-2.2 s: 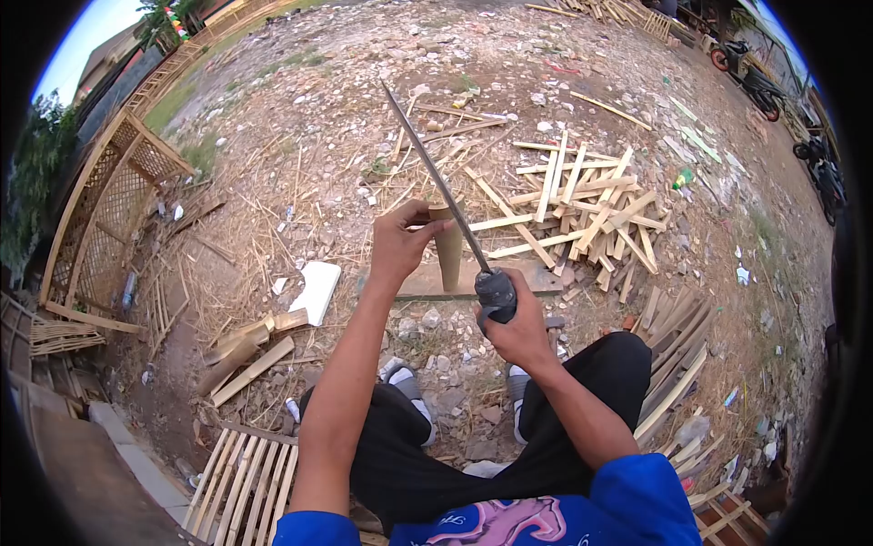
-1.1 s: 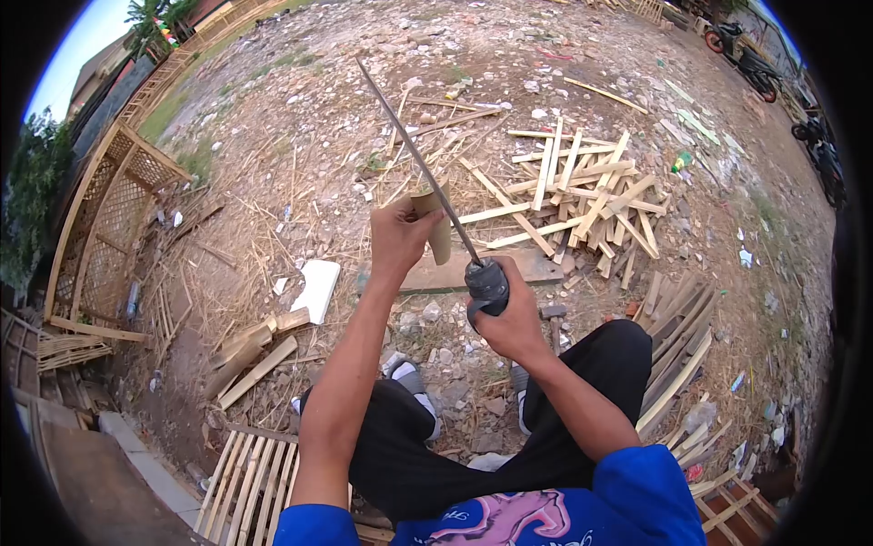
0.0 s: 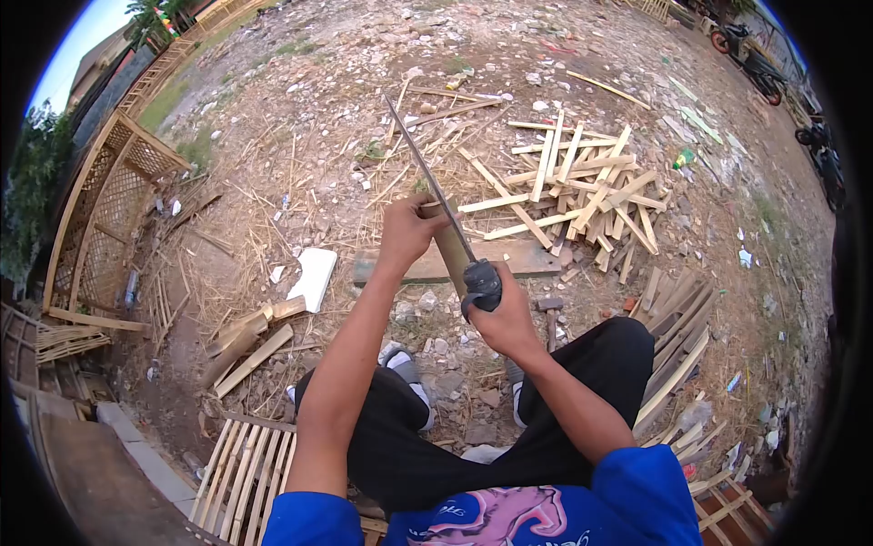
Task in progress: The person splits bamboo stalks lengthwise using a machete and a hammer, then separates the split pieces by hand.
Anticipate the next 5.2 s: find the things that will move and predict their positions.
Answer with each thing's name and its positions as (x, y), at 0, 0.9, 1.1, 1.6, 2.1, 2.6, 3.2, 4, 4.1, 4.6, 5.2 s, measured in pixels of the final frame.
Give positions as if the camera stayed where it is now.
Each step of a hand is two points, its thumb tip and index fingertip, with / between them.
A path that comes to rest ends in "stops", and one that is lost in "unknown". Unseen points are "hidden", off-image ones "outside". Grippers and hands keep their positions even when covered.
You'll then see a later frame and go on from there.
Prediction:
machete with black wrapped handle: (445, 207) (455, 187) (457, 179) (476, 174) (482, 169) (472, 149) (458, 162) (487, 154) (474, 179) (452, 170) (450, 192)
greenish-tan bamboo slat: (449, 243) (450, 218) (453, 215) (460, 209) (468, 212) (462, 189) (450, 200) (464, 179) (462, 199) (438, 180) (444, 212)
left hand: (456, 217)/(441, 209) (458, 219)/(452, 211) (460, 214)/(455, 206) (465, 212)/(454, 193) (469, 229)/(453, 199) (468, 194)/(462, 186) (458, 193)/(451, 185) (476, 200)/(465, 172) (464, 233)/(447, 186) (450, 215)/(437, 196) (454, 241)/(443, 215)
right hand: (467, 300)/(479, 271) (473, 290)/(485, 260) (477, 288)/(489, 258) (485, 278)/(496, 250) (489, 275)/(499, 250) (482, 272)/(496, 247) (475, 275)/(486, 252) (484, 270)/(498, 244) (483, 274)/(493, 258) (475, 279)/(481, 255) (470, 284)/(480, 264)

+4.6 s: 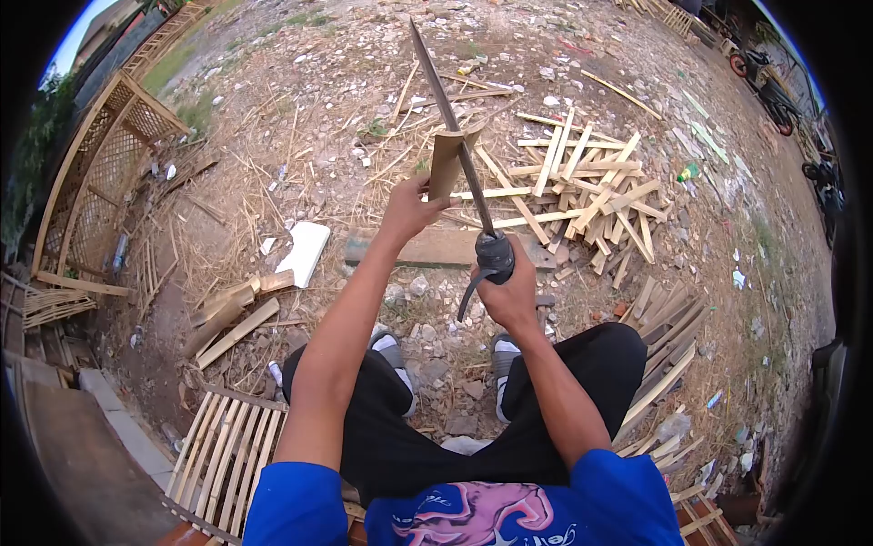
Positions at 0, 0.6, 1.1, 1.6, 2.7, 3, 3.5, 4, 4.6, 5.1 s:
machete with black wrapped handle: (464, 156) (457, 178) (459, 178) (421, 186) (446, 185) (437, 199) (430, 201) (442, 204) (434, 216) (431, 221)
hammer with wooden handle: (543, 317) (543, 317) (543, 317) (543, 317) (585, 183) (519, 169) (517, 194) (525, 142) (501, 164) (522, 113)
greenish-tan bamboo slat: (446, 164) (448, 198) (460, 190) (449, 202) (458, 207) (452, 209) (443, 205) (454, 203) (448, 205) (446, 195)
left hand: (454, 202)/(442, 180) (454, 229)/(445, 201) (468, 250)/(452, 244) (429, 245)/(416, 252) (430, 250)/(408, 251) (429, 253)/(407, 252) (425, 250)/(402, 247) (434, 252)/(411, 249) (428, 265)/(409, 259) (427, 261)/(412, 258)
right hand: (476, 271)/(484, 247) (469, 275)/(481, 255) (432, 283)/(455, 246) (580, 316)/(590, 310) (582, 214)/(576, 216) (546, 206)/(560, 196) (547, 221)/(560, 216) (548, 181)/(552, 170) (530, 193)/(540, 181) (572, 144)/(568, 147)

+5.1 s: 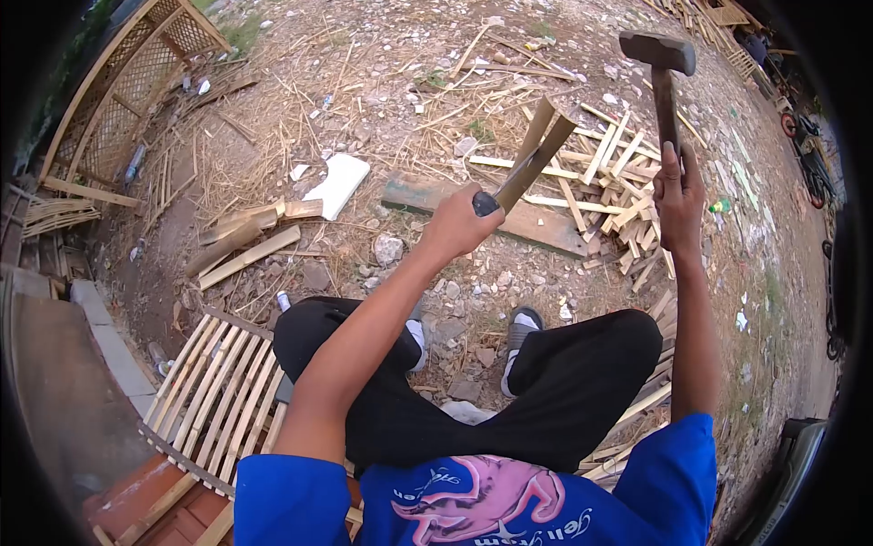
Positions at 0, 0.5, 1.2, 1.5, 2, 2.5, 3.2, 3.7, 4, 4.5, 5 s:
hammer with wooden handle: (666, 109) (606, 198) (643, 134) (594, 171) (592, 177) (592, 167) (586, 175) (580, 180) (579, 178) (580, 180) (574, 178)
right hand: (669, 148)/(659, 149) (611, 222)/(616, 225) (638, 164)/(638, 173) (596, 190)/(603, 189) (593, 198)/(599, 201) (598, 190)/(605, 189) (590, 199)/(595, 196) (578, 203)/(587, 203) stops

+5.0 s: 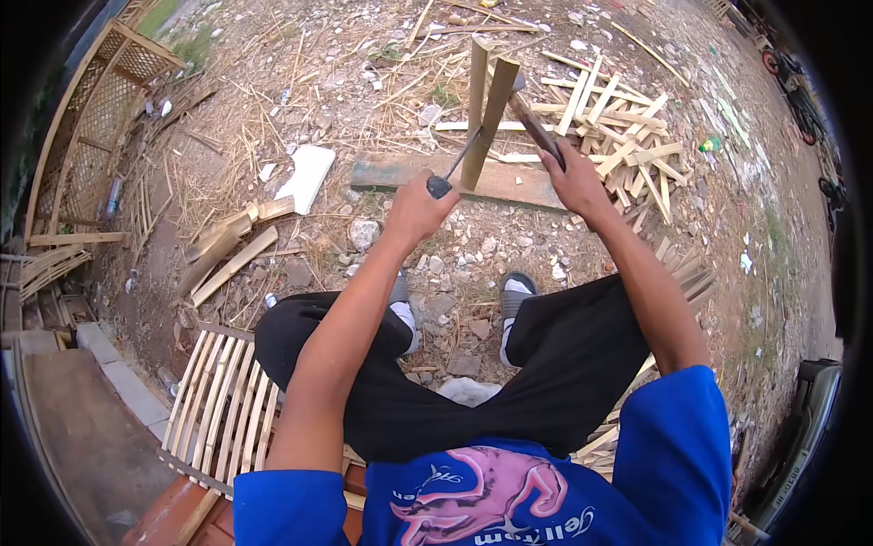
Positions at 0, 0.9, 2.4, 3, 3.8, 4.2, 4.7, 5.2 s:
machete with black wrapped handle: (461, 154) (459, 161) (458, 176) (454, 186) (461, 190) (464, 192) (471, 191) (484, 192)
hammer with wooden handle: (533, 127) (553, 89) (524, 142) (525, 142) (536, 160) (582, 195) (574, 207) (567, 239)
greenish-tan bamboo slat: (483, 120) (482, 122) (484, 124) (482, 129) (494, 134) (486, 123) (472, 111) (468, 116)
left hand: (457, 194)/(436, 191) (453, 192)/(433, 194) (453, 207)/(434, 203) (449, 215)/(429, 209) (457, 217)/(436, 213) (478, 219)/(459, 218) (489, 204)/(478, 209) (458, 178)/(489, 209)
right hand: (543, 152)/(554, 155) (558, 120)/(563, 130) (538, 159)/(555, 166) (536, 156)/(548, 165) (542, 177)/(556, 179) (589, 211)/(601, 211) (561, 224)/(569, 211) (482, 209)/(498, 210)

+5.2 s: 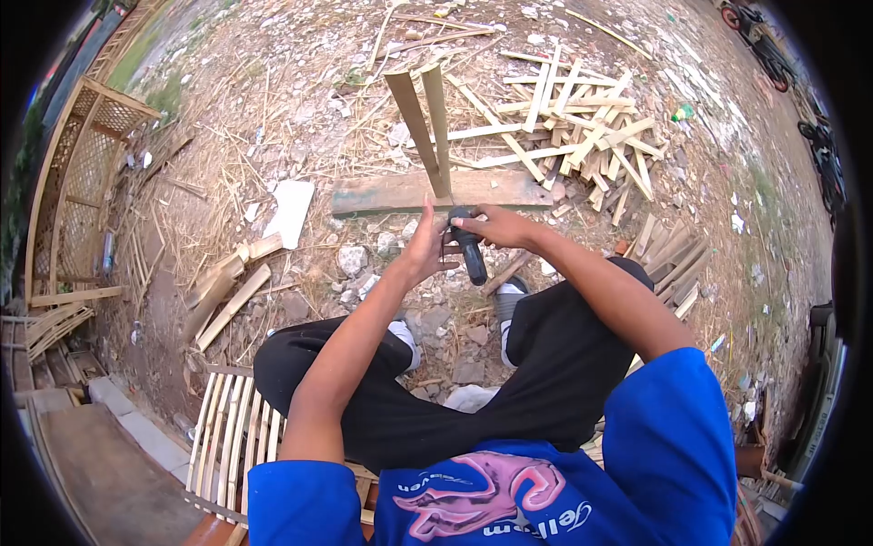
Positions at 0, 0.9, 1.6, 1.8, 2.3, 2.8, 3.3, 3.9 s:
machete with black wrapped handle: (454, 205) (451, 213) (459, 219) (467, 224) (453, 203) stops
greenish-tan bamboo slat: (427, 134) (417, 141) (407, 143) (379, 139) (316, 161) (293, 207) (489, 155) hidden
left hand: (425, 196)/(463, 220) (414, 109)/(388, 102) (394, 108)/(371, 109) (367, 110)/(346, 111) (268, 98)/(265, 107) (163, 146)/(202, 152) (195, 113)/(186, 115) (211, 119)/(199, 113)
right hand: (453, 222)/(472, 219) (450, 233)/(460, 228) (460, 244)/(472, 238) (477, 254)/(491, 246) (420, 230)/(436, 184) (382, 286)/(385, 269) (486, 190)/(492, 188) (565, 200)/(565, 189)

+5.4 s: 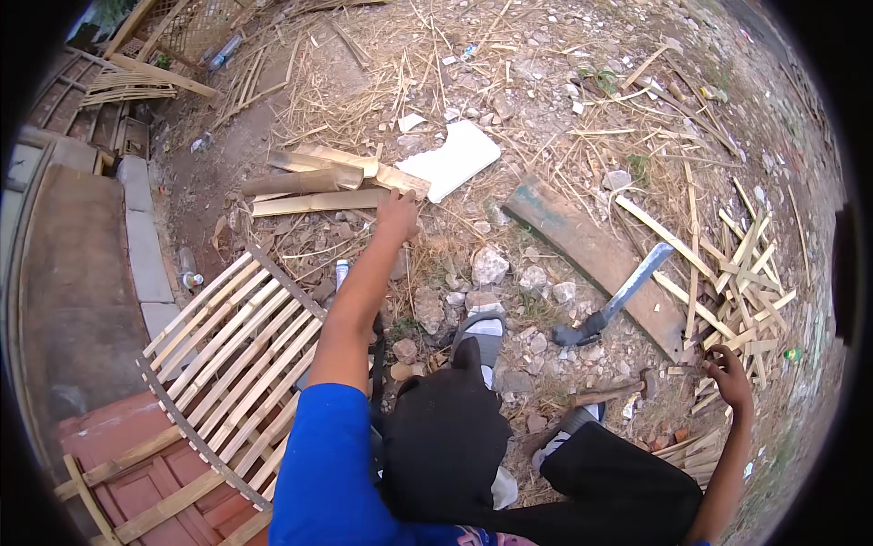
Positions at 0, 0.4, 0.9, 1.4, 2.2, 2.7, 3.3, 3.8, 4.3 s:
machete with black wrapped handle: (617, 300) (617, 300) (617, 300) (617, 300) (617, 300) (617, 300) (627, 299) (603, 289) (615, 294)
wide brown half-round bamboo section: (362, 167) (379, 182) (407, 212) (566, 221) (768, 384) (762, 414) (776, 377) (787, 344) (784, 343)
left hand: (413, 228)/(410, 207) (454, 269)/(447, 221) (485, 280)/(511, 255) (525, 238)/(563, 175) (734, 368)/(759, 325) (751, 368)/(766, 322) (772, 284)/(767, 259) (755, 293)/(769, 260) (751, 305)/(760, 276)
right hand: (709, 368)/(713, 351) (714, 368)/(719, 347) (712, 370)/(718, 351) (714, 368)/(722, 348) (715, 346)/(745, 329) (721, 347)/(732, 326) (624, 321)/(629, 319) (570, 307)/(570, 314) (591, 304)/(592, 310)

